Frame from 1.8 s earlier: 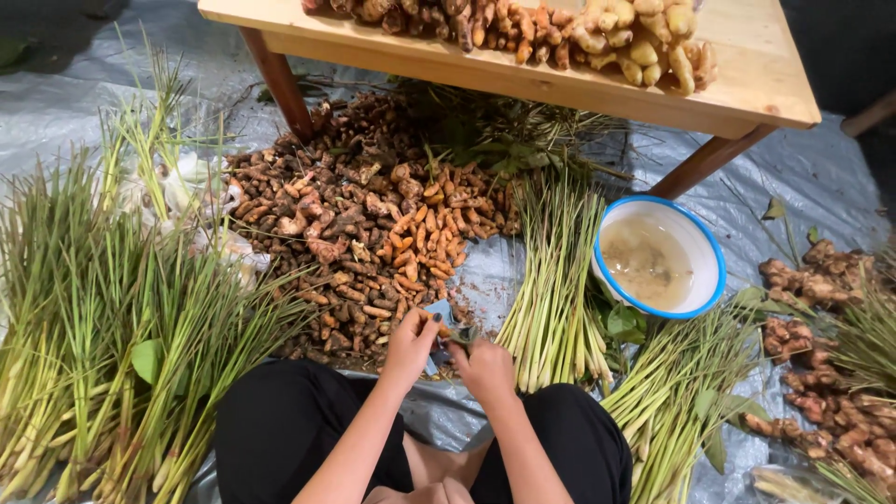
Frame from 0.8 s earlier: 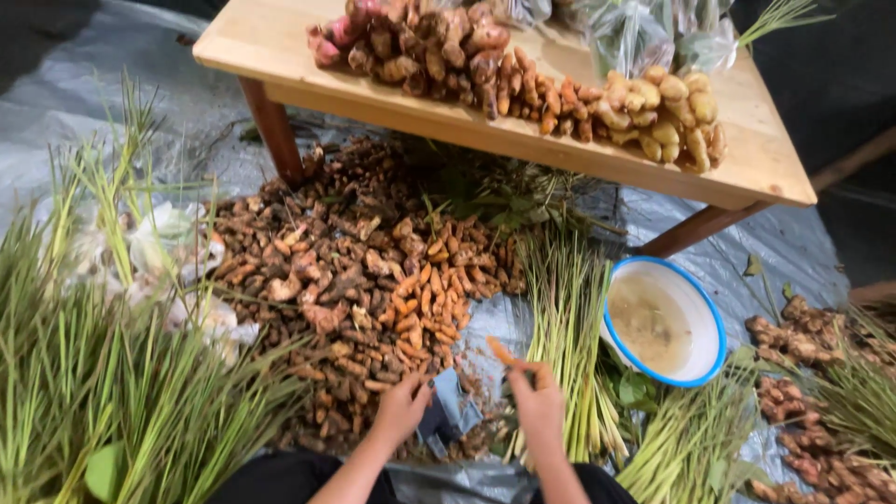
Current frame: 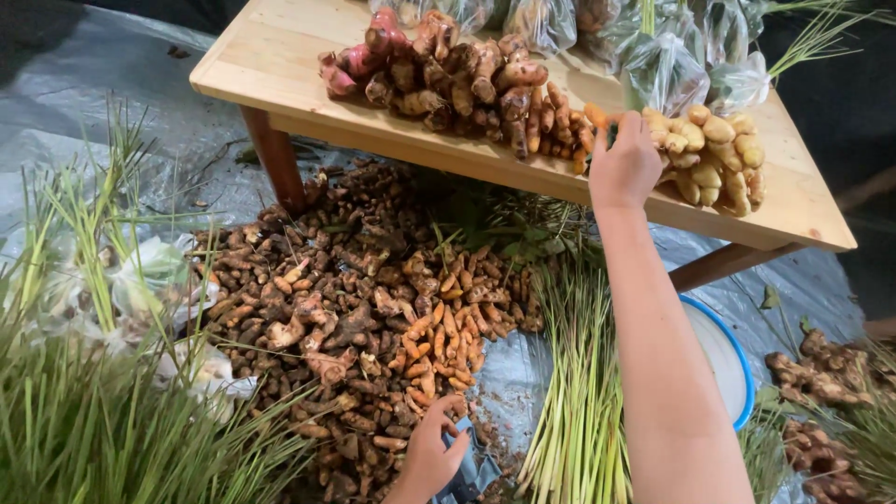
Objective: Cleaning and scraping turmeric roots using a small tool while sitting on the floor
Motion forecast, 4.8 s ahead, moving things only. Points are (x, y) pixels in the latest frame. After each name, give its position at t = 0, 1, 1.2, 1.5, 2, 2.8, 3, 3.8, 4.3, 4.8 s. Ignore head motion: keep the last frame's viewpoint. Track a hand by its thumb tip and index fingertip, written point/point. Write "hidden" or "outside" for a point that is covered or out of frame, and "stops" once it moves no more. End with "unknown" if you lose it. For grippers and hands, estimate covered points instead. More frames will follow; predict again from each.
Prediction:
dark green cloth: (613, 133) (533, 402) (515, 478) outside outside (521, 466) (527, 453) (537, 464) (519, 484) (522, 484)
long orange turmeric root: hidden hidden hidden hidden hidden hidden hidden (509, 472) (500, 484) (491, 493)
left hand: (469, 427)/(466, 395) (464, 431)/(464, 409) (463, 439)/(465, 422) outside/(486, 486) outside/(474, 503) (434, 390)/(414, 392) (422, 384)/(411, 390) (494, 476)/(484, 462) (508, 478)/(500, 472) (485, 478)/(478, 479)
right hand: (603, 128)/(613, 129) (543, 397)/(545, 366) (524, 460)/(530, 454) (514, 484)/(513, 468) (502, 475)/(488, 479) (543, 455)/(539, 446) (545, 456)/(543, 448) (531, 478)/(542, 446) (504, 492)/(509, 473) outside/(512, 499)

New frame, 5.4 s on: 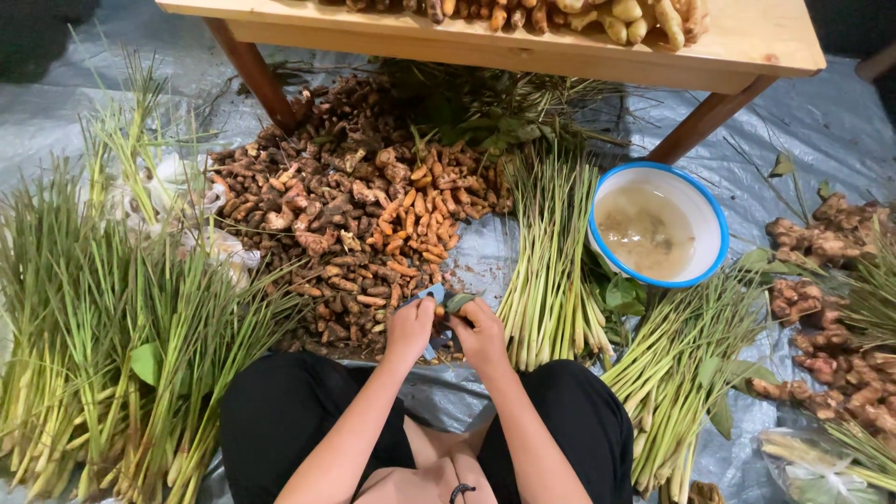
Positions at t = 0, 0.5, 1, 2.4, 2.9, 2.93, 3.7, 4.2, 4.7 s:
dark green cloth: (458, 305) (459, 335) (469, 296) (469, 308) (479, 295) (479, 295) (460, 322) (470, 307) (459, 315)
long orange turmeric root: (438, 311) (448, 325) (448, 306) (441, 285) (449, 296) (450, 297) (442, 321) (439, 304) (446, 318)
left hand: (436, 299)/(437, 309) (444, 310)/(439, 319) (446, 296)/(440, 297) (445, 294)/(446, 290) (436, 307)/(444, 299) (438, 308)/(445, 300) (442, 328)/(450, 316) (421, 307)/(432, 315) (441, 319)/(446, 321)
right hand: (450, 314)/(453, 318) (456, 311)/(465, 319) (464, 304)/(468, 305) (456, 312)/(469, 309) (493, 302)/(497, 297) (490, 303)/(495, 297) (456, 317)/(462, 315) (472, 308)/(475, 295) (455, 315)/(457, 299)

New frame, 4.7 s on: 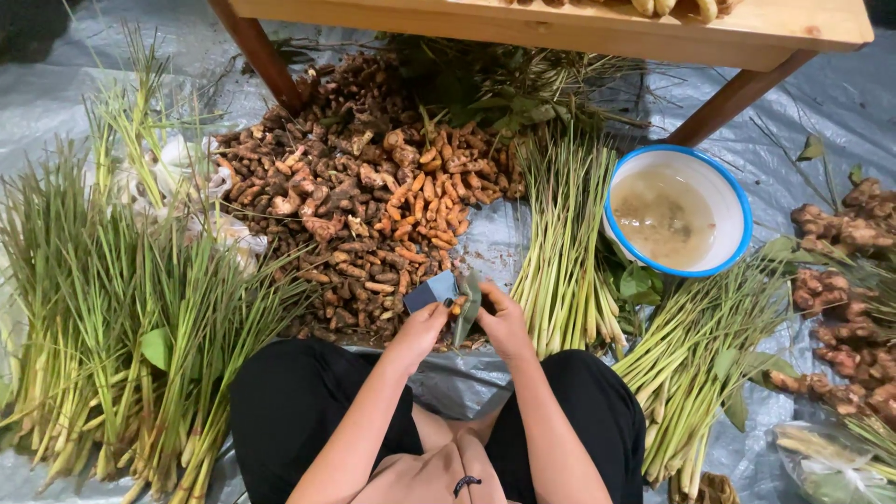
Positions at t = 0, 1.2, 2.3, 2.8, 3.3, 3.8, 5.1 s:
dark green cloth: (468, 304) (472, 297) (466, 285) (474, 313) (493, 296) (479, 300) (465, 301)
long orange turmeric root: (455, 307) (446, 302) (449, 300) (459, 307) (456, 292) (467, 287) (426, 296)
left hand: (450, 307)/(455, 309) (451, 310)/(441, 306) (447, 304)/(448, 302) (457, 316)/(456, 306) (450, 306)/(447, 304) (452, 307)/(456, 299) (437, 296)/(431, 294)
right hand: (464, 303)/(466, 287) (479, 297)/(472, 289) (466, 293)/(468, 283) (475, 300)/(476, 297) (505, 296)/(503, 290) (469, 288)/(469, 285) (454, 309)/(453, 300)

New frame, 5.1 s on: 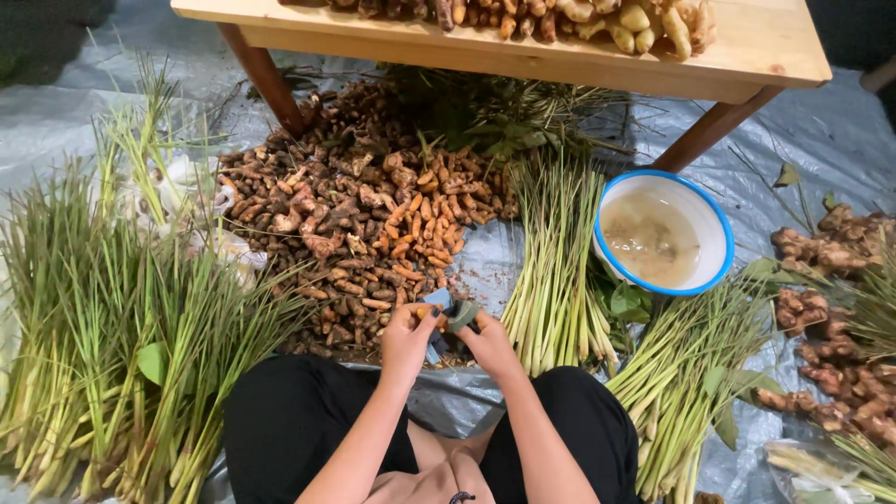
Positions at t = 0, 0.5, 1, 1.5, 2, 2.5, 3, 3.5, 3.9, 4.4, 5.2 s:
dark green cloth: (462, 316) (457, 320) (470, 316) (503, 302) (522, 66) outside outside outside (523, 230) (519, 323) (502, 318)
long orange turmeric root: (424, 312) (427, 314) (446, 300) (490, 280) (519, 45) outside outside stops
left hand: (435, 312)/(429, 310) (425, 307)/(425, 302) (401, 282)/(412, 274) (383, 263)/(386, 256) (387, 259)/(394, 256) (388, 254)/(396, 254) (393, 258)/(399, 256) (394, 260)/(400, 256) (391, 261)/(396, 257) (399, 292)/(402, 288) (405, 215)/(395, 200)
right hand: (451, 325)/(451, 316) (444, 327)/(447, 315) (456, 316)/(464, 301) (495, 296)/(505, 286) (509, 78)/(516, 70) outside outside outside (548, 223)/(538, 213) (552, 321)/(540, 306) (530, 314)/(522, 308)

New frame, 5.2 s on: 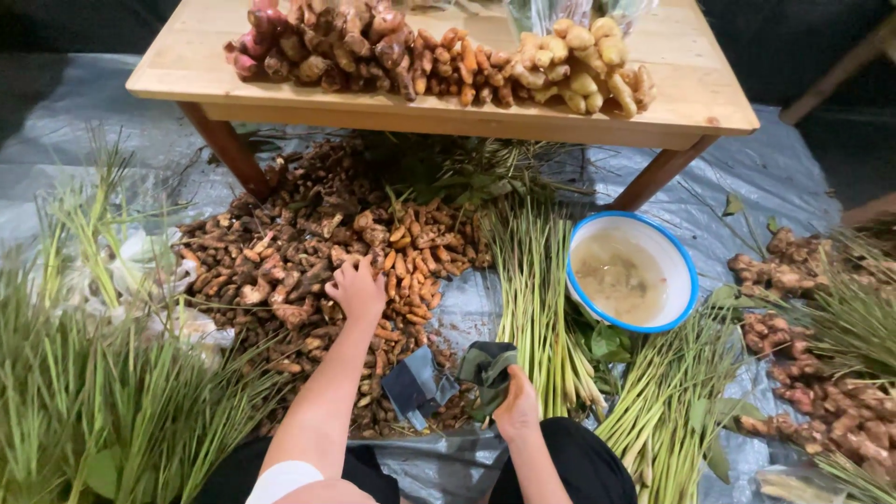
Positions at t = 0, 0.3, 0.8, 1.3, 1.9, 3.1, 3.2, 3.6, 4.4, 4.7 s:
dark green cloth: (486, 372) (483, 374) (483, 372) (475, 378) (475, 374) (478, 386) (476, 385) (471, 378) stops
knobby orange turmeric root: hidden (368, 273) (454, 351) (445, 364) (445, 373) stops
left hand: (379, 275)/(368, 260) (376, 280)/(374, 268) (450, 348)/(457, 345) (437, 364)/(439, 360) (445, 365)/(440, 365) (431, 367)/(434, 358) (432, 366)/(435, 358) (435, 368)/(433, 362) (436, 371)/(435, 365) (441, 372)/(440, 368)
right hand: (514, 366)/(505, 360) (509, 366)/(500, 360) (504, 362)/(492, 356) (487, 372)/(484, 365) (460, 395)/(464, 375) (478, 384)/(478, 371) (473, 387)/(474, 373) (455, 396)/(459, 379) stops

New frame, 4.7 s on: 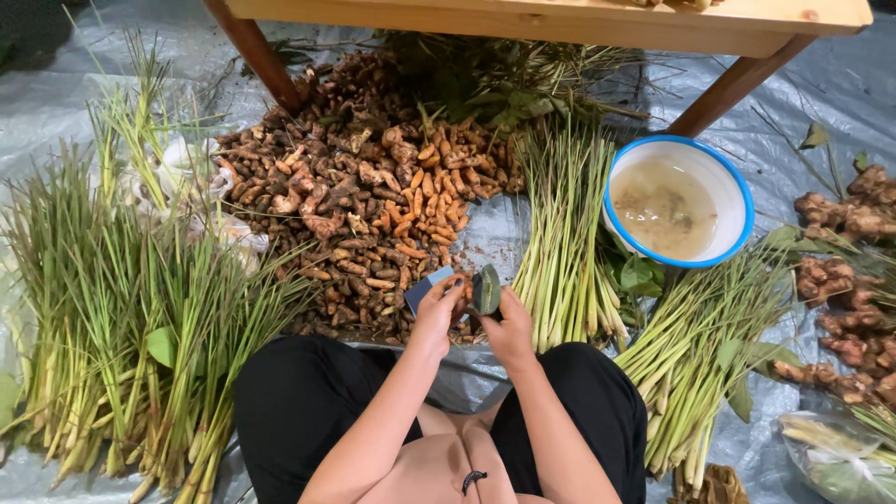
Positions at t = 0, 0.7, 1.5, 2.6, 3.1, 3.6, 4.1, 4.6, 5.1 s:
dark green cloth: (486, 291) (477, 300) (484, 317) (481, 310) (472, 299) (473, 308) (468, 310) (480, 312) (484, 307)
knobby orange turmeric root: (463, 288) (461, 287) (462, 285) (456, 282) (448, 290) stops
left hand: (459, 281)/(458, 280) (456, 283)/(457, 278) (463, 286)/(464, 277) (452, 281)/(451, 272) (448, 286)/(444, 280) (452, 296)/(444, 299) (451, 295)/(443, 297) (436, 293)/(437, 283) (442, 294)/(439, 284)
right hand: (474, 308)/(478, 290) (474, 313)/(478, 300) (475, 301)/(476, 299) (491, 308)/(490, 295) (467, 306)/(467, 292) (473, 310)/(472, 307) (473, 319)/(476, 324) (491, 310)/(491, 299) (510, 299)/(494, 292)

